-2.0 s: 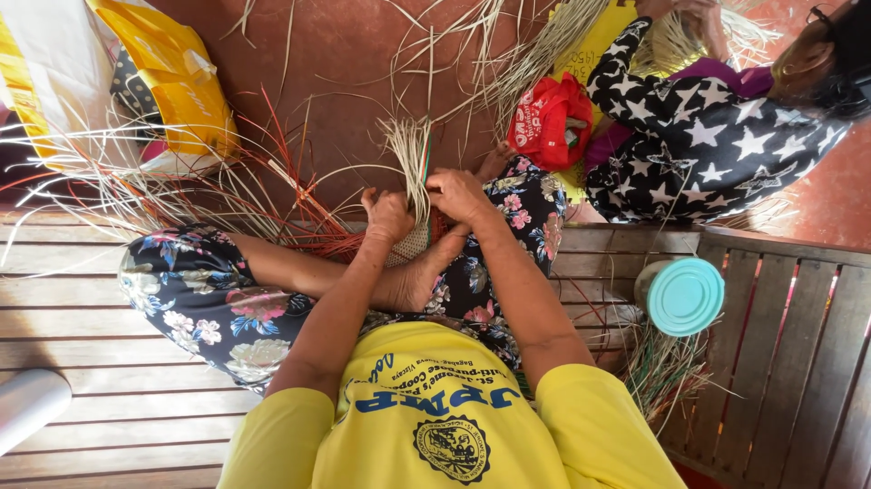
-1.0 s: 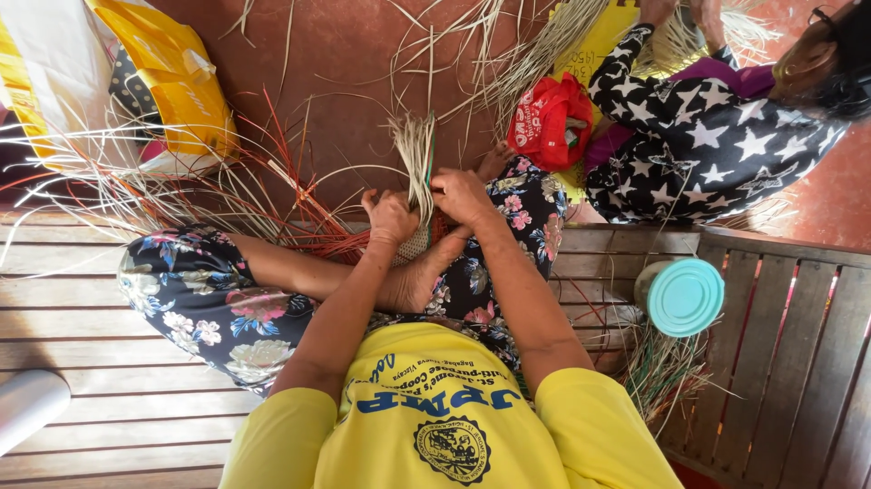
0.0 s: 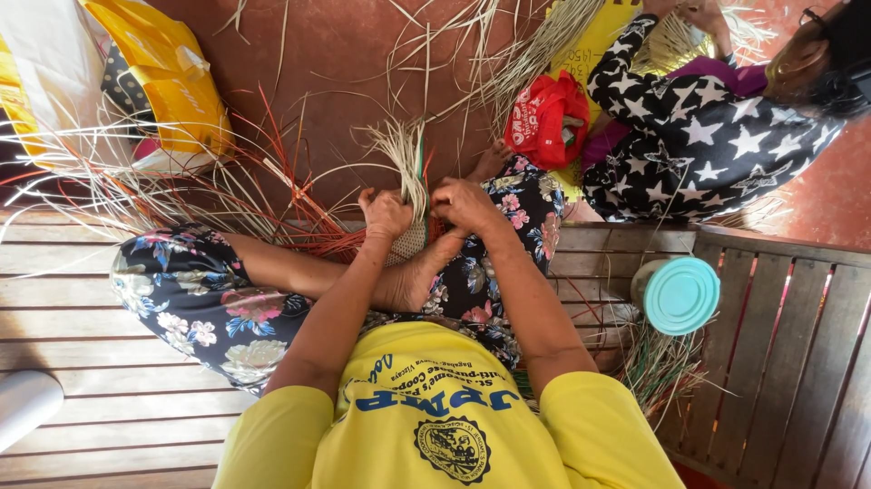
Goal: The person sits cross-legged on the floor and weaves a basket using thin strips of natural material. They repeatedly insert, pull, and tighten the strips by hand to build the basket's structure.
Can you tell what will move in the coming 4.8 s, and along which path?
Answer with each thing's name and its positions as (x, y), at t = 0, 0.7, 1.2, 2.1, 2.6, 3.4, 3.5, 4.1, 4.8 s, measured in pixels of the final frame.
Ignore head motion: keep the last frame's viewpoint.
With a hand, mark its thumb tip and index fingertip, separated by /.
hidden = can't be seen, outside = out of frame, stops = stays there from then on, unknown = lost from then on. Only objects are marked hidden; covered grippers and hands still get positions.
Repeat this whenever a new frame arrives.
partly woven straw basket: (411, 232) (411, 234) (409, 227) (393, 238) (403, 230) (413, 230) (412, 229) (403, 217) (398, 229)
left hand: (411, 201)/(404, 208) (416, 208)/(403, 205) (406, 192)/(405, 205) (374, 139)/(362, 125) (347, 97)/(342, 80) (423, 153)/(427, 141) (444, 200)/(448, 193) (401, 168)/(392, 161) (429, 229)/(435, 223)
right hand: (432, 212)/(434, 211) (405, 230)/(428, 214) (389, 192)/(396, 179) (430, 278)/(433, 273) (485, 307)/(473, 292) (537, 292)/(532, 287) (484, 191)/(482, 182) (418, 175)/(411, 168) (431, 154)/(434, 146)

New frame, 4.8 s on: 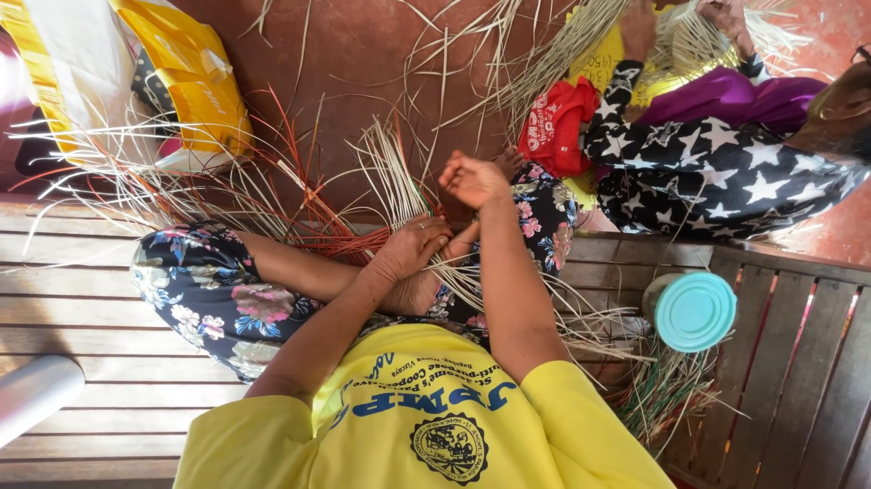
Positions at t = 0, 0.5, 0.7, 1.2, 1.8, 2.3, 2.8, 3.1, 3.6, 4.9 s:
left hand: (447, 238)/(453, 232) (437, 210)/(442, 201) (443, 206)/(440, 201) (443, 202)/(438, 198) (443, 205)/(438, 201) (441, 206)/(439, 203) stops
right hand: (452, 162)/(455, 154) (515, 120)/(536, 129) (431, 192)/(436, 204) (438, 177)/(445, 195) (440, 176)/(443, 179) (437, 193)/(437, 195) (439, 196)/(441, 199) (443, 194)/(442, 191) (450, 208)/(442, 197) (447, 209)/(445, 198)

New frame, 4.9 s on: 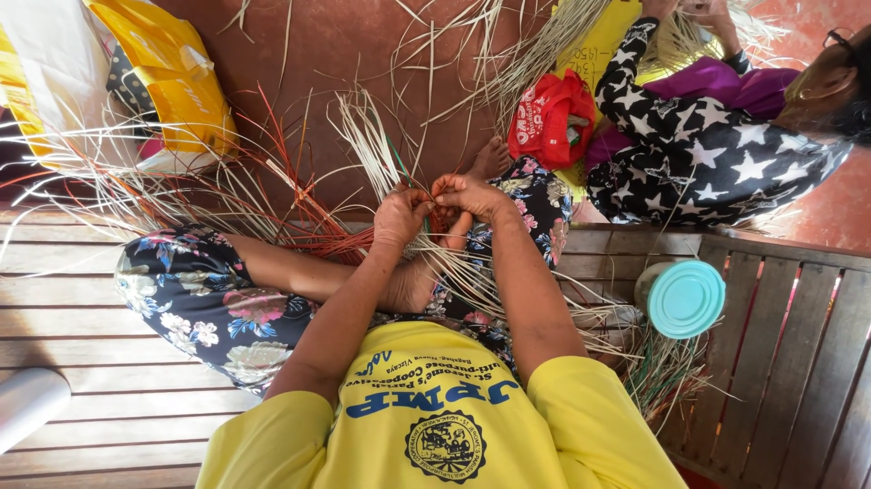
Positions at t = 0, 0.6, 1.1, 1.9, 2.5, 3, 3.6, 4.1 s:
left hand: (430, 204)/(428, 202) (433, 204)/(429, 199) (423, 198)/(427, 197) (431, 202)/(407, 188) (422, 198)/(416, 202) (421, 191)/(403, 186) (421, 198)/(416, 204) (418, 182)/(404, 176)
right hand: (433, 203)/(431, 193) (441, 187)/(443, 187) (424, 178)/(418, 178) (492, 138)/(491, 142) (406, 170)/(398, 177) (439, 161)/(443, 162) (404, 189)/(398, 194) (432, 166)/(431, 165)

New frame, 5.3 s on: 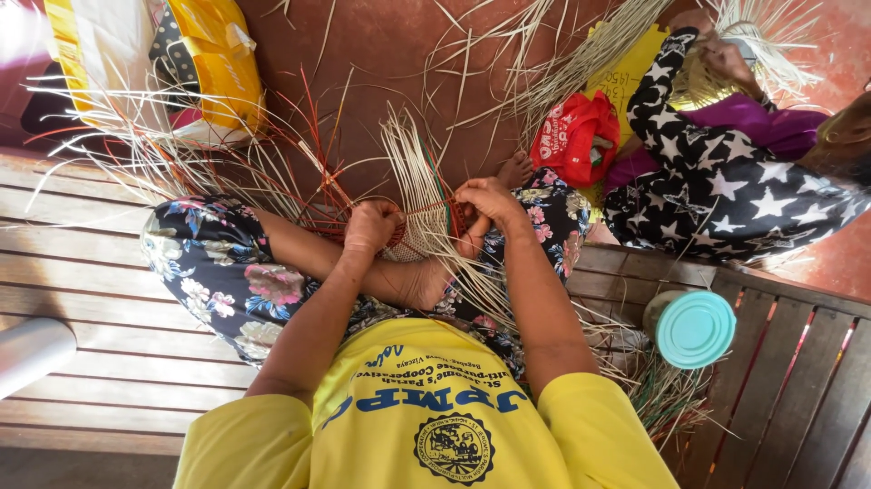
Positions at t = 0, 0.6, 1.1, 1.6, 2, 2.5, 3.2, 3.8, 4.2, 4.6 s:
left hand: (399, 216)/(401, 215) (427, 207)/(424, 207) (441, 202)/(430, 190) (437, 176)/(444, 193) (431, 185)/(439, 199) (395, 207)/(396, 206) (398, 209)/(403, 205) (395, 185)/(385, 179) (389, 186)/(384, 180) (386, 174)/(384, 179)
right hand: (456, 197)/(453, 198) (445, 195)/(446, 187) (450, 185)/(454, 171) (396, 199)/(400, 190) (577, 135)/(596, 128) (460, 169)/(457, 170) (453, 189)/(452, 185) (453, 188)/(452, 187) (452, 184)/(450, 181) (452, 182)/(450, 179)

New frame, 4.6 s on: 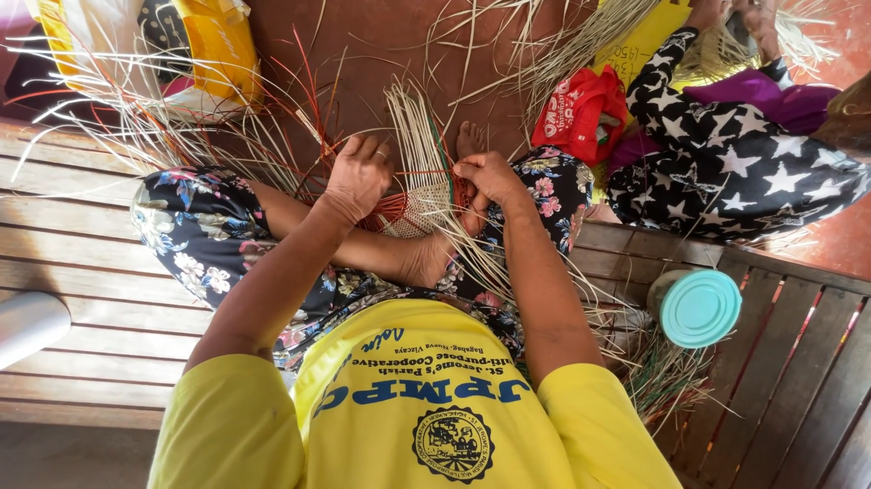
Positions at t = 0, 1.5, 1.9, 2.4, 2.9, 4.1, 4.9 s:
left hand: (387, 161)/(385, 165) (136, 187)/(139, 191) (117, 198)/(138, 214) (346, 193)/(381, 160) (410, 192)/(404, 184) stops
right hand: (455, 170)/(452, 166) (455, 157)/(455, 157) (451, 192)/(459, 167) (314, 63)/(345, 50) (450, 209)/(439, 184) (412, 205)/(427, 196) (439, 200)/(443, 191)

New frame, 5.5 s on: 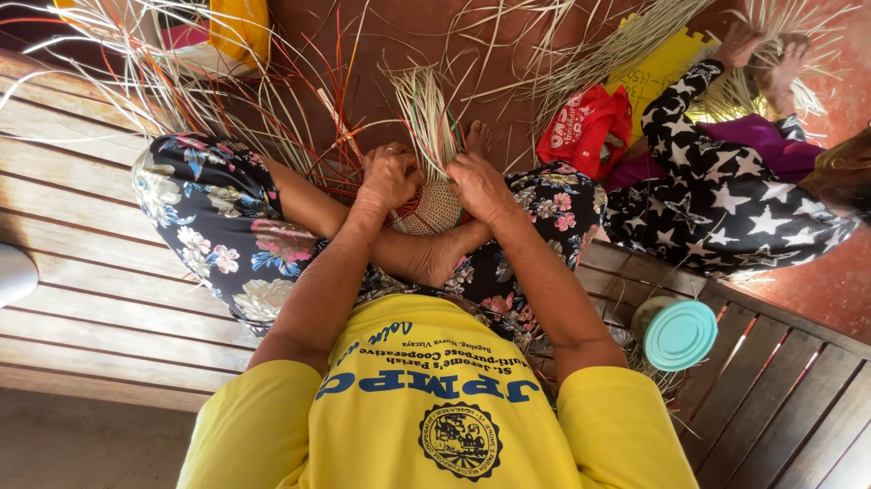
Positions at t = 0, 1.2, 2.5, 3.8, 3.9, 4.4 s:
right hand: (448, 187)/(456, 183) (431, 188)/(442, 183) (425, 176)/(440, 179) (427, 169)/(438, 170) (418, 162)/(434, 162) (434, 191)/(450, 186)

